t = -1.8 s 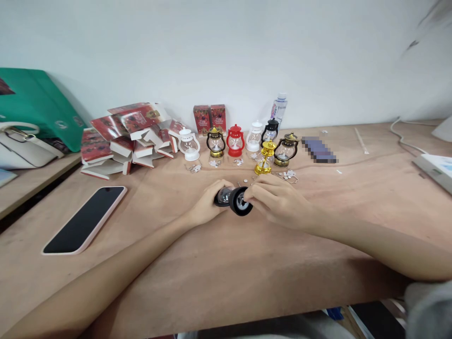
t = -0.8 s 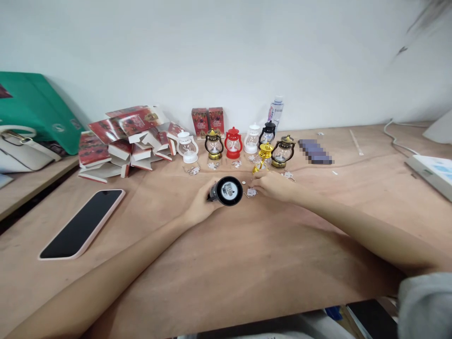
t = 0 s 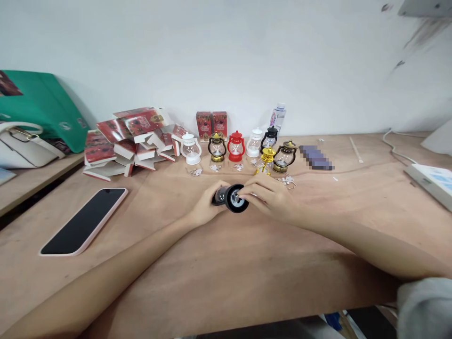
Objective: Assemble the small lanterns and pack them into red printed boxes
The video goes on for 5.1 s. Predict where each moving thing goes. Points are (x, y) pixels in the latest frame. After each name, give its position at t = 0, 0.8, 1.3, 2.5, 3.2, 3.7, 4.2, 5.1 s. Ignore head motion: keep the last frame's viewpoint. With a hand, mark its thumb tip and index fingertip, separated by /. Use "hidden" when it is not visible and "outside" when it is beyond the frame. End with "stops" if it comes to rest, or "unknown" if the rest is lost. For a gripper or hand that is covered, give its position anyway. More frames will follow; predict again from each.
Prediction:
small white battery cover: (253, 195) (253, 195) hidden hidden (250, 193) (249, 182) (249, 177) (239, 193)
right hand: (244, 196)/(242, 198) (249, 187)/(247, 189) (247, 194)/(247, 195) (243, 200)/(244, 192) (251, 195)/(246, 195) (248, 183)/(245, 180) (252, 179)/(248, 173) (246, 202)/(239, 202)

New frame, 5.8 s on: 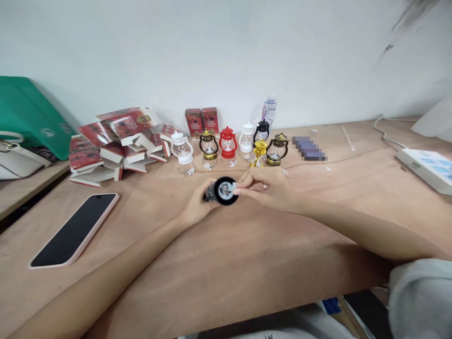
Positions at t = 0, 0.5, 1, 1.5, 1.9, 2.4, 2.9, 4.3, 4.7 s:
small white battery cover: (234, 187) (234, 188) (230, 193) (229, 194) (229, 193) (229, 194) (229, 194) (222, 179) (222, 180)
right hand: (235, 192)/(242, 193) (242, 193)/(245, 194) (234, 203)/(239, 202) (233, 204)/(238, 203) (233, 202)/(239, 203) (235, 202)/(238, 203) (235, 201)/(240, 203) (255, 187)/(254, 190) (257, 188)/(257, 191)

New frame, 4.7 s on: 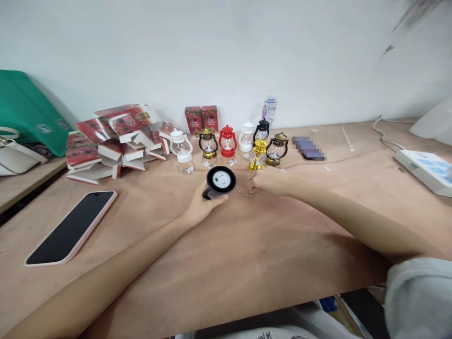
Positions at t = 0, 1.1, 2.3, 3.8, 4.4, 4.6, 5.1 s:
black mini lantern: (220, 182) (220, 183) (220, 183) (230, 196) (231, 197) (231, 197) (225, 190)
small white battery cover: (222, 179) (223, 180) (223, 181) (236, 196) (237, 197) (236, 197) (230, 190)
left hand: (228, 196)/(224, 184) (229, 196)/(225, 183) (229, 196)/(224, 182) (234, 203)/(230, 192) (234, 204)/(230, 193) (234, 204)/(230, 193) (234, 201)/(229, 188)
right hand: (256, 187)/(256, 191) (255, 190)/(250, 195) (258, 193)/(257, 193) (242, 187)/(251, 195) (239, 194)/(241, 196) (239, 196)/(243, 196) (238, 200)/(241, 202)

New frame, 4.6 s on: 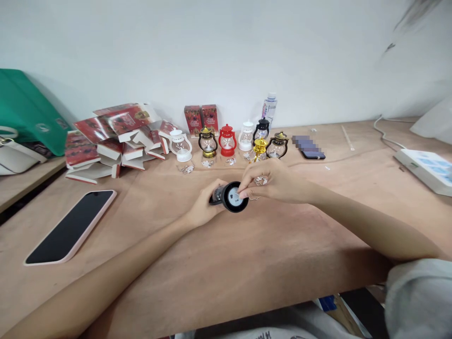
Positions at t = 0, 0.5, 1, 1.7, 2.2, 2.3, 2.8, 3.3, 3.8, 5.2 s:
black mini lantern: (230, 196) (224, 189) (222, 185) (223, 190) (222, 189) (222, 189) (225, 188) (227, 188) (228, 190) (230, 197)
small white battery cover: (236, 196) (229, 189) (226, 182) (230, 189) (230, 188) (230, 187) (230, 186) (232, 186) (233, 189) (237, 196)
left hand: (234, 203)/(229, 193) (234, 201)/(228, 187) (234, 198)/(227, 180) (235, 200)/(227, 188) (233, 197)/(231, 186) (233, 197)/(231, 186) (232, 199)/(228, 184) (233, 200)/(229, 186) (234, 202)/(229, 187) (233, 202)/(229, 193)
right hand: (238, 195)/(242, 195) (237, 199)/(241, 201) (236, 199)/(238, 202) (235, 202)/(235, 207) (234, 201)/(232, 206) (234, 201)/(232, 206) (239, 187)/(239, 190) (241, 180)/(242, 185) (240, 183)/(241, 188) (234, 199)/(242, 183)

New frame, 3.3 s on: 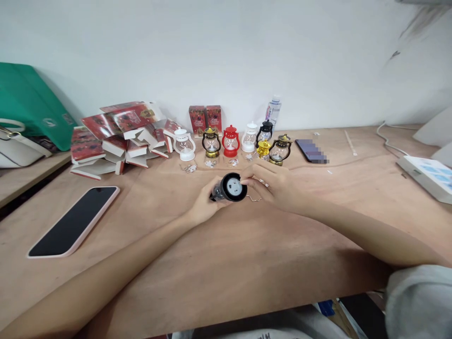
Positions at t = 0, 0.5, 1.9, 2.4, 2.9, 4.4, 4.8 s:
black mini lantern: (230, 188) (230, 190) (233, 197) (230, 182) (215, 193) (223, 191) (224, 193)
small white battery cover: (234, 186) (235, 189) (239, 197) hidden hidden hidden hidden
thin wire lantern handle: (254, 197) (254, 197) (254, 197) (254, 197) hidden (222, 174) (229, 168)
left hand: (236, 201)/(232, 186) (236, 202)/(231, 187) (236, 203)/(232, 193) (232, 196)/(215, 184) (221, 188)/(214, 181) (229, 193)/(226, 181) (230, 195)/(228, 181)
right hand: (246, 180)/(247, 186) (244, 184)/(245, 188) (237, 199)/(246, 183) (249, 172)/(245, 167) (249, 198)/(245, 194) (234, 158)/(240, 160) (235, 151)/(247, 164)

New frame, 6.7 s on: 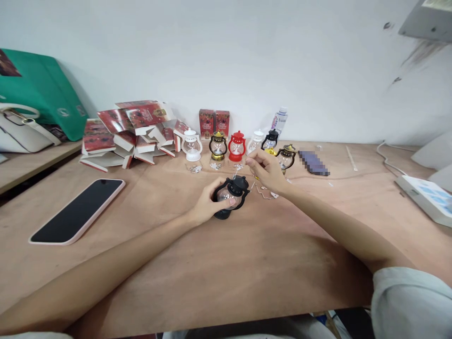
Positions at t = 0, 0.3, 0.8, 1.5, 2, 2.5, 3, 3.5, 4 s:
black mini lantern: (231, 196) (233, 197) (232, 197) (233, 191) (235, 190) (242, 186) (247, 185) stops
thin wire lantern handle: (244, 170) (240, 173) (240, 172) (236, 175) (231, 184) (238, 179) hidden hidden hidden
red printed box: hidden hidden hidden hidden hidden hidden hidden (171, 128) (212, 55)
left hand: (238, 200)/(234, 189) (240, 204)/(236, 192) (241, 204)/(232, 193) (240, 199)/(237, 182) (241, 205)/(233, 179) (229, 190)/(222, 174) (180, 141)/(168, 137) (165, 130)/(168, 133) (158, 92)/(162, 104)
right hand: (246, 159)/(249, 167) (240, 167)/(243, 173) (239, 165)/(243, 172) (239, 178)/(245, 182) (231, 197)/(229, 166) (238, 187)/(234, 172) (248, 173)/(239, 163) (262, 160)/(251, 155) (271, 137)/(283, 112)

